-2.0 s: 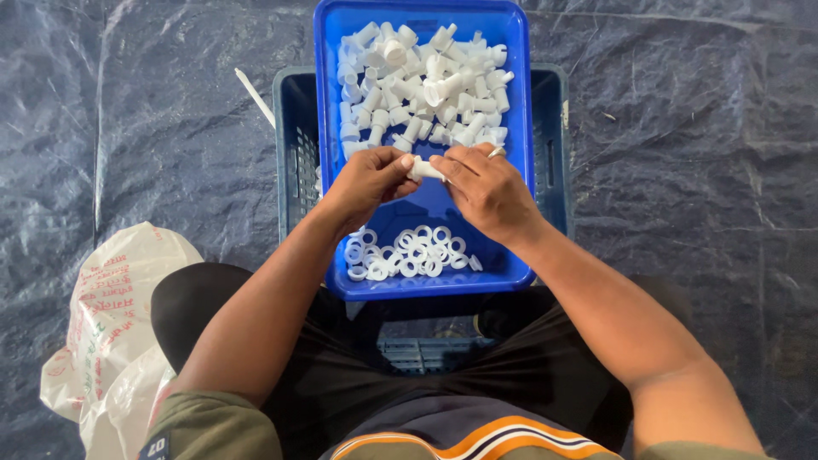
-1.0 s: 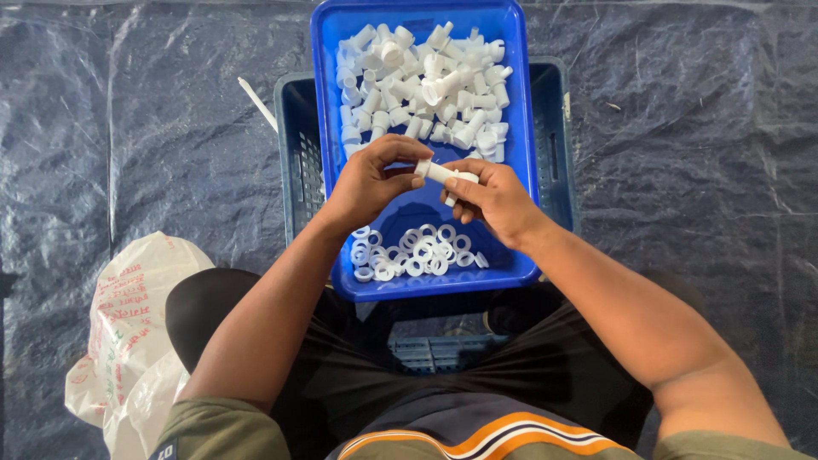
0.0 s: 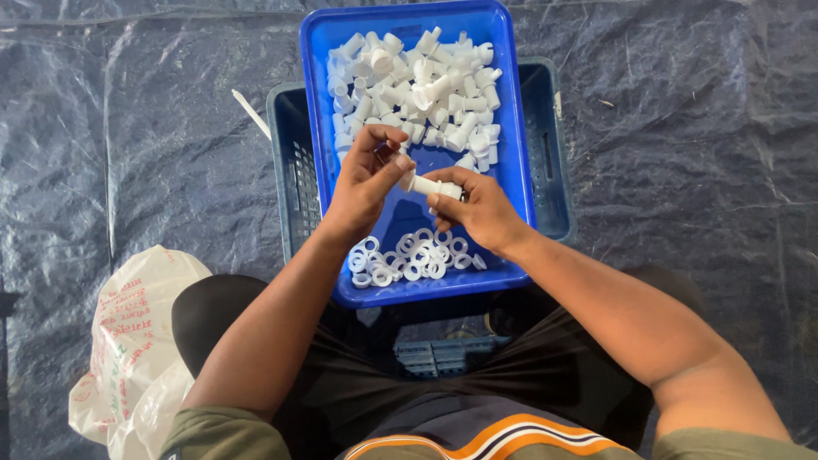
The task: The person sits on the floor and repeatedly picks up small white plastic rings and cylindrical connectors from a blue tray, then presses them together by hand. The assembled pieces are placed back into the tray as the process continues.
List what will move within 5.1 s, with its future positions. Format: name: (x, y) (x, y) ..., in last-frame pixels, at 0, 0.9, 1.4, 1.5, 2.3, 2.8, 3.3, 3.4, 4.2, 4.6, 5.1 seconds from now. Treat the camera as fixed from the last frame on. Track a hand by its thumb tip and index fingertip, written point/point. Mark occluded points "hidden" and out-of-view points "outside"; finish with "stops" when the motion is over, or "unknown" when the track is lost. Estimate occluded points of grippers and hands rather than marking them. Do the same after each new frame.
white plastic connector: (436, 188) (440, 179) (443, 182) (439, 184) (436, 188) (436, 188) (447, 190) (450, 188) stops
white plastic ring: (408, 180) (412, 169) (417, 177) (411, 181) (414, 186) (412, 185) (417, 190) (424, 186) (422, 183) (426, 181) (433, 178)
left hand: (406, 163)/(403, 140) (409, 161)/(414, 164) (413, 163)/(419, 161) (411, 164)/(416, 174) (415, 203)/(413, 179) (421, 199)/(418, 173) (432, 201)/(429, 171) (431, 190)/(430, 179) (435, 199)/(427, 166) (427, 193)/(424, 168) (434, 183)/(428, 172)
right hand: (432, 198)/(424, 183) (435, 190)/(433, 172) (447, 199)/(456, 173) (446, 200)/(451, 174) (454, 182)/(445, 182) (456, 188)/(451, 183) (472, 186)/(462, 180) (468, 195)/(463, 178) (470, 190)/(465, 174) (467, 194)/(463, 175) (471, 182)/(464, 174)

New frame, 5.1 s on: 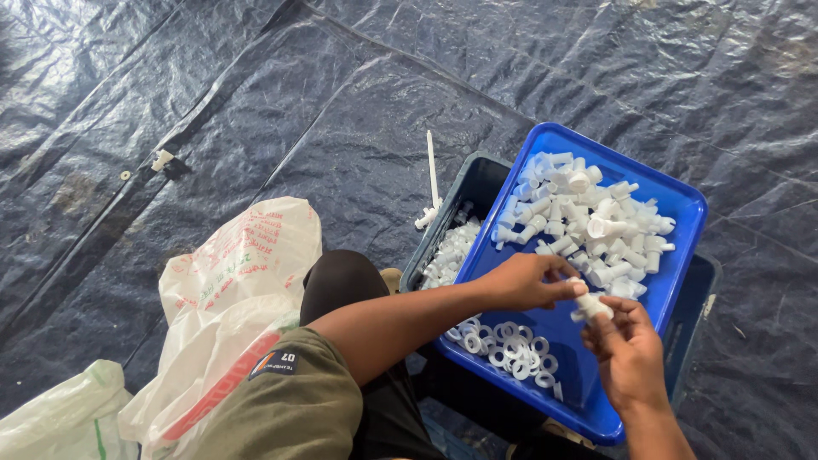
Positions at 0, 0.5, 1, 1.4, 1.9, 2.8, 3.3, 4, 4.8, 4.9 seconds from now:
white plastic connector: (555, 245) (555, 245) (555, 245) (555, 245) (555, 245) (555, 245) (555, 245) (566, 279) (569, 286) (574, 286)
left hand: (581, 294)/(573, 281) (576, 306)/(578, 284) (578, 303)/(584, 279) (573, 315)/(595, 294) (581, 298)/(578, 277) (446, 214)/(447, 202) (489, 254)/(495, 252) (489, 288)/(490, 287) (531, 260)/(525, 257) (547, 262)/(537, 259)
right hand: (606, 312)/(600, 302) (606, 313)/(610, 298) (603, 310)/(597, 299) (615, 301)/(581, 323) (621, 303)/(600, 296) (571, 306)/(585, 297) (544, 283)/(543, 248) (540, 296)/(530, 285) (566, 288)/(579, 277) (567, 292)/(580, 279)

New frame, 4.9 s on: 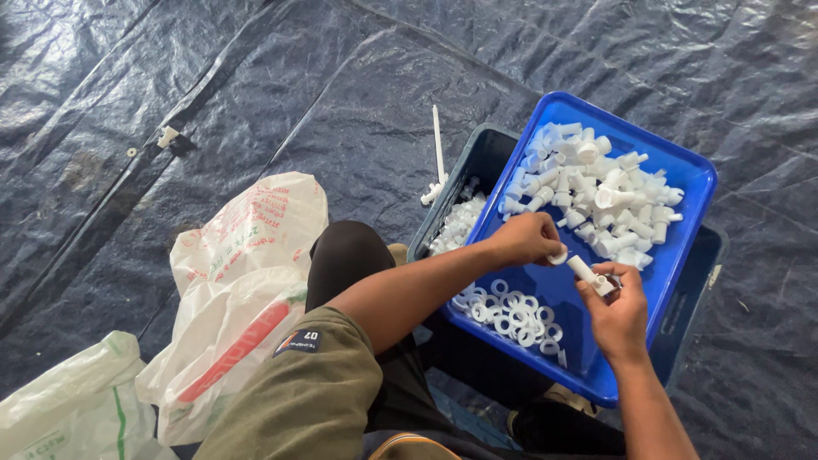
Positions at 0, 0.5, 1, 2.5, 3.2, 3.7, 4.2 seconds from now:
white plastic connector: (589, 275) (588, 270) (575, 275) (630, 270) stops
white plastic ring: (557, 254) (573, 252) (560, 271) (570, 263) (575, 271) stops
left hand: (562, 250)/(552, 247) (574, 251)/(572, 245) (580, 258)/(559, 273) (569, 248)/(581, 245) (575, 265)/(571, 262) (578, 275)/(578, 262) (577, 286)/(587, 262)
right hand: (582, 279)/(596, 267) (574, 281)/(594, 262) (568, 287)/(578, 276) (576, 279)/(584, 274) (581, 279)/(589, 276) (592, 276)/(593, 274) (601, 274)/(596, 277)

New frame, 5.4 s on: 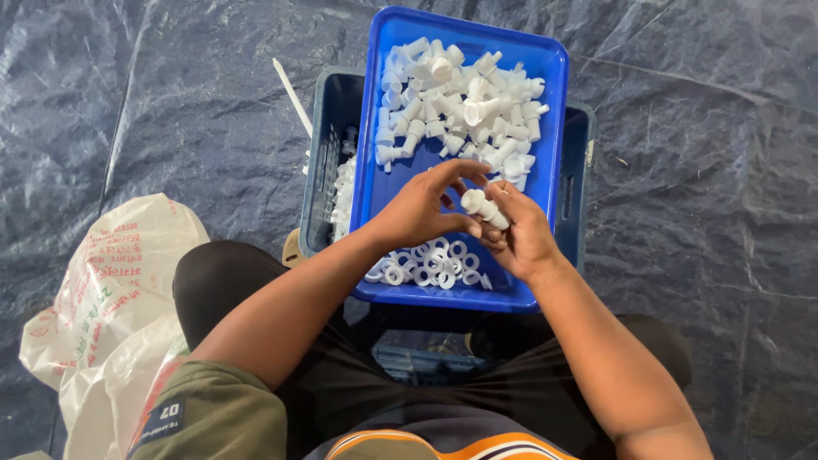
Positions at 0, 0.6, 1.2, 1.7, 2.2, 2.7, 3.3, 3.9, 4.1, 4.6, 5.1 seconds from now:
white plastic connector: hidden hidden hidden hidden hidden hidden hidden hidden (510, 175) (472, 192) (479, 182)
white plastic ring: hidden hidden hidden hidden hidden hidden hidden hidden hidden (436, 192) (454, 179)
left hand: (476, 227)/(480, 181) (482, 221)/(479, 185) (476, 222)/(479, 177) (475, 228)/(479, 195) (475, 233)/(479, 197) (476, 237)/(483, 200) (329, 167)/(328, 155) (410, 210)/(425, 201) (417, 243)/(436, 241) (436, 207)/(436, 193) (451, 191)/(458, 170)
right hand: (500, 186)/(488, 195) (504, 184)/(494, 195) (501, 186)/(484, 194) (499, 189)/(477, 200) (500, 190)/(481, 205) (499, 193)/(471, 211) (520, 166)/(527, 154) (482, 213)/(478, 198) (485, 212)/(479, 198) (478, 196)/(483, 182) (485, 193)/(488, 177)

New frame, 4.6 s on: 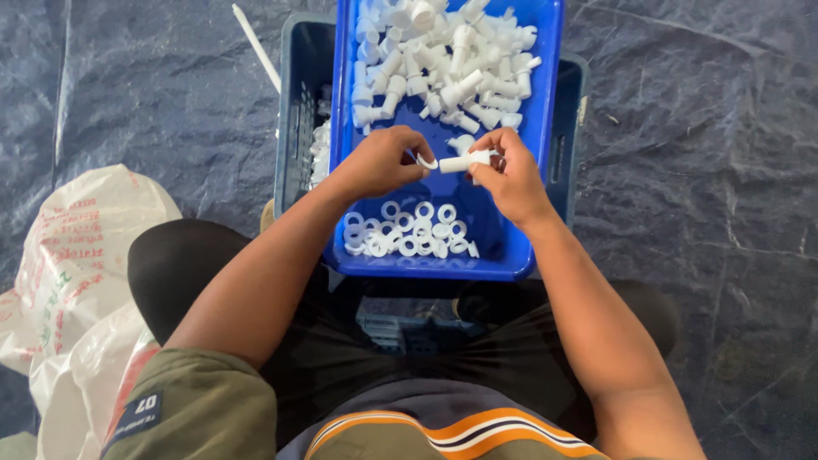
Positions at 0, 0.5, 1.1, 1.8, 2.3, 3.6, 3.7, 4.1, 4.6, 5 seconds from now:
white plastic connector: (465, 161) (473, 151) (467, 159) (475, 161) (458, 172) (479, 182) stops
white plastic ring: (426, 161) (446, 148) (444, 156) (447, 151) (432, 170) (467, 176) (469, 176) (453, 171) (461, 172) (450, 173)
left hand: (425, 178)/(426, 162) (442, 162)/(450, 137) (444, 145)/(452, 147) (450, 141)/(457, 141) (447, 146)/(444, 171) (457, 191)/(464, 166) (460, 184)/(463, 165) (447, 182)/(456, 154) (453, 172)/(446, 169) (445, 161)/(446, 165)
right hand: (471, 166)/(477, 150) (479, 163)/(483, 146) (477, 176)/(477, 162) (473, 172)/(479, 153) (480, 182)/(473, 170) (479, 177)/(477, 174) (479, 177)/(478, 175) (477, 181)/(476, 178) (470, 183)/(472, 178) (464, 188)/(467, 177)

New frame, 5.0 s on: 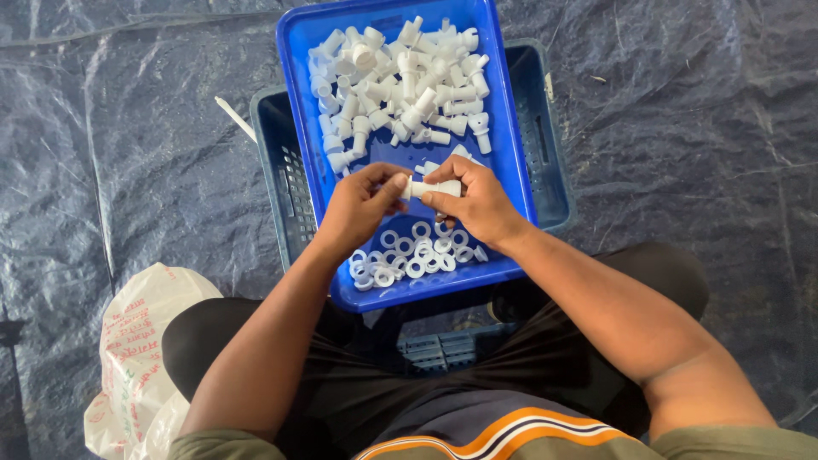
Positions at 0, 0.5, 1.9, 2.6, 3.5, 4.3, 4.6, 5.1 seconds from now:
white plastic connector: (435, 189) (433, 190) (437, 185) (430, 192) (438, 192) (444, 205) (440, 198) (437, 198)
white plastic ring: (408, 188) (408, 190) (415, 186) (414, 187) (419, 190) (424, 204) (428, 195) (418, 198)
left hand: (398, 178)/(404, 180) (400, 179)/(407, 181) (413, 181)/(412, 182) (420, 207)/(416, 171) (427, 210)/(425, 174) (428, 220)/(437, 189) (436, 217)/(429, 179) (422, 215)/(427, 182)
right hand: (424, 197)/(427, 185) (423, 196)/(426, 187) (426, 190)/(427, 179) (438, 171)/(435, 178) (447, 164)/(444, 180) (442, 173)/(432, 191) (448, 167)/(439, 180) (450, 159)/(431, 182)

